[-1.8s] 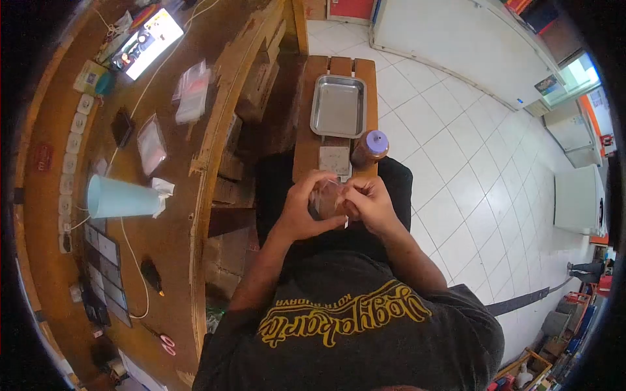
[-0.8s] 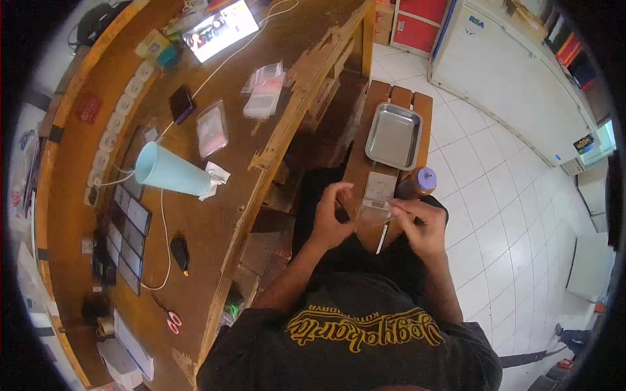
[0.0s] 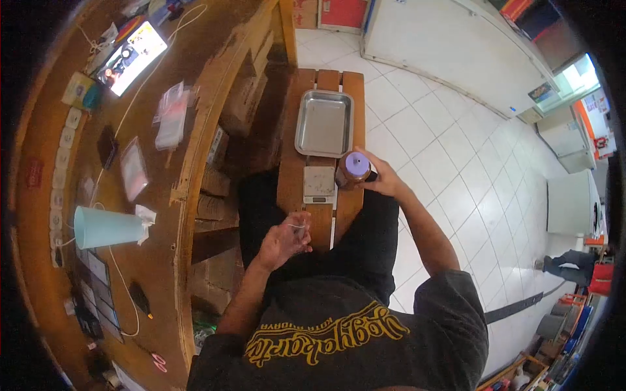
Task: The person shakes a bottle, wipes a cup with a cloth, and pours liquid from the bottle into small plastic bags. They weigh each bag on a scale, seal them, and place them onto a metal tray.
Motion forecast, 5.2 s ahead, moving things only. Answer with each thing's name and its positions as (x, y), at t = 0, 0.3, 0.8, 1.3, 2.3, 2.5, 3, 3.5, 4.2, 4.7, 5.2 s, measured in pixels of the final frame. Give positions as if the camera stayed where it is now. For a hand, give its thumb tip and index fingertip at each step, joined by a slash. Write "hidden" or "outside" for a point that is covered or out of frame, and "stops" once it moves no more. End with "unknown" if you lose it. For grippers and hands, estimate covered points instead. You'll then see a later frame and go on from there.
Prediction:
squeeze bottle with purple cap: (353, 170) (351, 168) (357, 174) (355, 216) (341, 217) (340, 216) (352, 178) (349, 173) stops
small clear zip bag: (296, 230) (299, 225) (307, 203) (311, 213) (300, 216) (298, 213) (290, 190) (276, 189) (268, 199) (305, 184) (310, 179)
left hand: (283, 222)/(309, 217) (279, 217)/(313, 210) (316, 216)/(312, 187) (320, 221)/(324, 197) (315, 225)/(313, 202) (312, 224)/(308, 199) (284, 185)/(291, 170) (273, 186)/(280, 180) (263, 198)/(271, 193) (306, 181)/(308, 179) (307, 174)/(307, 172)
right hand: (359, 187)/(356, 151) (340, 183)/(359, 153) (350, 192)/(358, 156) (372, 233)/(339, 200) (363, 238)/(325, 201) (362, 237)/(323, 200) (343, 199)/(351, 158) (339, 185)/(370, 160) (311, 208)/(310, 197) (330, 198)/(329, 191) (353, 212)/(352, 209)

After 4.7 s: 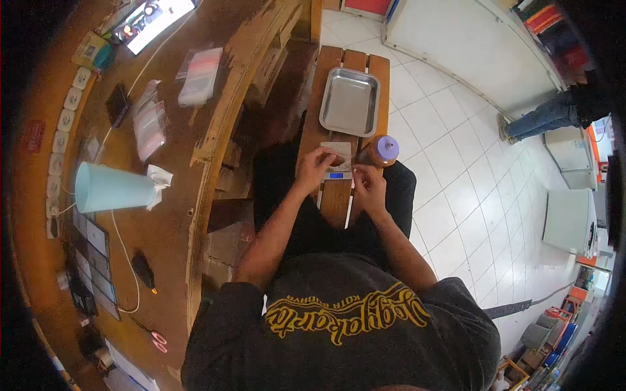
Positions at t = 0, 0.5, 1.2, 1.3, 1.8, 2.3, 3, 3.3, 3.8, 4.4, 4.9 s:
small clear zip bag: (335, 157) (335, 154) (333, 156) (329, 165) (329, 180) (284, 183) (326, 110) (330, 124) (337, 124) stops
small clear zip bag: hidden hidden hidden hidden hidden hidden hidden hidden hidden (196, 73) (207, 157)
left hand: (335, 155)/(337, 153) (332, 149)/(331, 148) (323, 145)/(326, 144) (320, 154)/(323, 152) (315, 175)/(318, 172) (261, 171)/(270, 171) (265, 158)/(266, 151) (264, 173)/(267, 167) (271, 177)/(277, 173) (247, 166)/(257, 155) (210, 163)/(207, 147)
right hand: (356, 175)/(356, 167) (375, 192)/(374, 189) (358, 163)/(361, 149) (344, 163)/(345, 155) (335, 180)/(334, 172) (297, 182)/(297, 176) (329, 112)/(328, 104) (333, 131)/(330, 118) (202, 78)/(202, 72) (206, 72)/(206, 69) (232, 168)/(223, 164)

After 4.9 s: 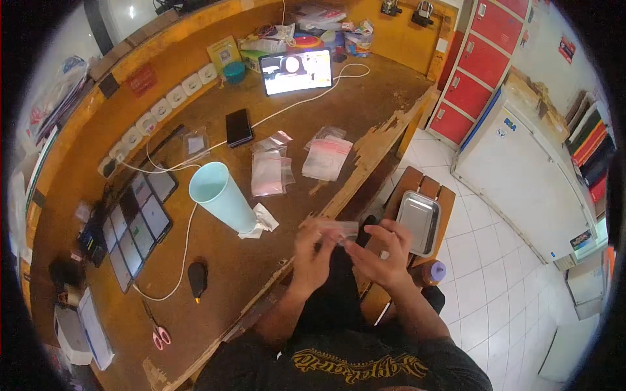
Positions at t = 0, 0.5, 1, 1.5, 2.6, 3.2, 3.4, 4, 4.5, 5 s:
squeeze bottle with purple cap: (431, 273) (431, 273) (431, 273) (431, 273) (431, 273) (430, 267) (436, 267) (424, 303) (421, 303) (419, 300)
small clear zip bag: (338, 232) (384, 283) (392, 280) (399, 274) (396, 283) (401, 283) (401, 278) (397, 293) (394, 292) (390, 289)
left hand: (336, 237)/(336, 224) (379, 277)/(372, 272) (385, 290)/(380, 284) (390, 276)/(390, 266) (390, 284)/(394, 271) (383, 278)/(405, 276) (396, 288)/(399, 272) (392, 302)/(399, 285) (393, 301)/(399, 287) (391, 299)/(396, 283)
right hand: (355, 249)/(357, 245) (389, 284)/(389, 283) (387, 293)/(391, 293) (396, 283)/(402, 283) (426, 283)/(436, 277) (416, 270)/(441, 257) (426, 274)/(448, 252) (436, 319)/(418, 289) (434, 319)/(415, 288) (430, 318)/(415, 286)

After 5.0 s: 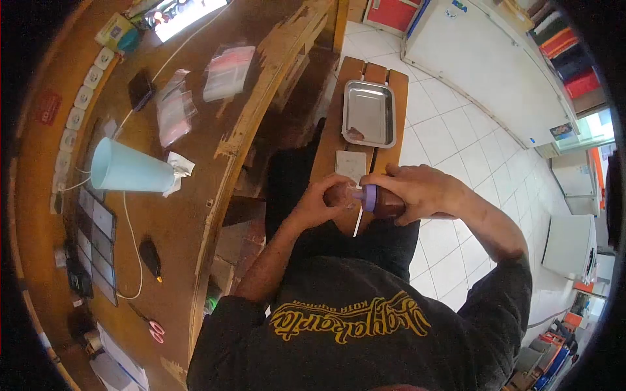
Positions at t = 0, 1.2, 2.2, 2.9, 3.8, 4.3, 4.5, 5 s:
squeeze bottle with purple cap: (382, 200) (399, 160) stops
small clear zip bag: (339, 195) (350, 181) (346, 213) (341, 136) (351, 131) stops
small clear zip bag: hidden hidden hidden hidden (175, 101) (320, 198) (341, 209) (341, 196)
left hand: (350, 204)/(350, 184) (340, 173)/(348, 173) (334, 196)/(336, 193) (301, 164)/(300, 156) (292, 184)/(297, 177) (303, 179)/(318, 174) (332, 197)/(340, 192) (329, 191)/(319, 177)
right hand: (402, 221)/(371, 184) (370, 180)/(370, 165) (342, 203)/(346, 199) (356, 133)/(352, 129) (184, 110)/(176, 102) (329, 185)/(328, 163) (352, 196)/(345, 185) (350, 197)/(349, 196)

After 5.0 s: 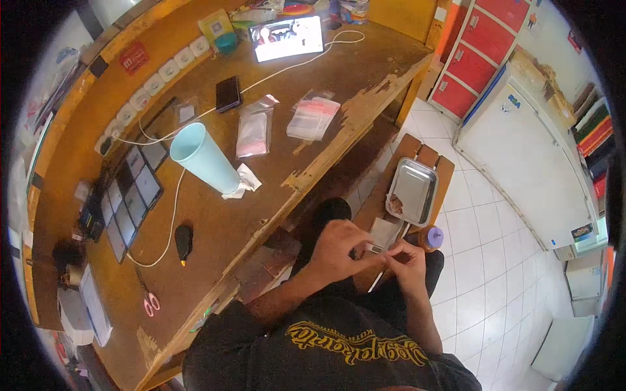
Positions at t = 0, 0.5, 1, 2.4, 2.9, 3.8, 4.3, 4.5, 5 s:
squeeze bottle with purple cap: (428, 239) (428, 239) (428, 239) (428, 239) (427, 233) (398, 270) (395, 269) (393, 268) (396, 264)
small clear zip bag: (377, 253) (374, 239) (379, 255) (368, 243) (369, 237) (360, 256) (357, 257) (355, 256) (357, 246)
left hand: (370, 245)/(365, 232) (365, 249)/(359, 243) (377, 260)/(387, 243) (374, 254)/(377, 237) (376, 249)/(380, 228) (365, 266)/(374, 246) (363, 267)/(371, 248) (362, 267)/(370, 247) (360, 257)/(366, 235)
right hand: (382, 256)/(382, 255) (378, 253)/(383, 253) (386, 256)/(389, 260) (430, 251)/(454, 244) (411, 237)/(439, 224) (411, 288)/(390, 250) (406, 290)/(384, 251) (406, 290)/(385, 250) (396, 288)/(390, 240)

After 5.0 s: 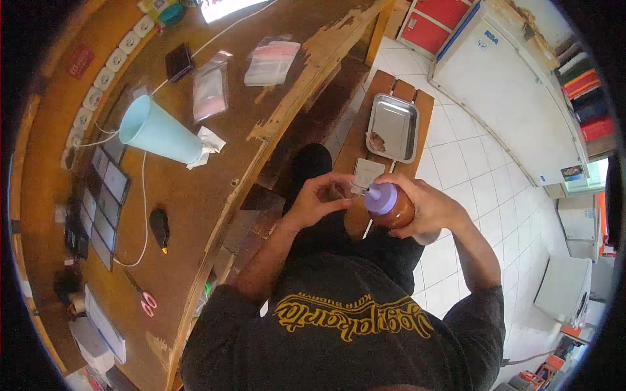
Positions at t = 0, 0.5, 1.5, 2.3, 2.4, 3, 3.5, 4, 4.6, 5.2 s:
squeeze bottle with purple cap: (389, 205) (392, 208) (366, 219) stops
small clear zip bag: (342, 191) (347, 199) (368, 196) (364, 193) (364, 194) (346, 180) (381, 139) hidden hidden hidden
small clear zip bag: hidden hidden hidden hidden hidden hidden hidden hidden (249, 53) (289, 138)
left hand: (348, 203)/(351, 178) (356, 211)/(359, 187) (358, 186)/(368, 187) (355, 188)/(357, 182) (355, 190)/(358, 186) (326, 163)/(329, 165) (334, 165)/(337, 158) (325, 178)/(329, 173) (283, 147)/(284, 133) (276, 137)/(280, 133)
right hand: (394, 232)/(379, 179) (410, 233)/(384, 191) (376, 206)/(378, 194) (372, 191)/(375, 188) (369, 194)/(373, 192) (361, 184)/(363, 178) (387, 141)/(387, 135) (333, 78)/(333, 72) (268, 67)/(266, 58) (306, 119)/(299, 115)

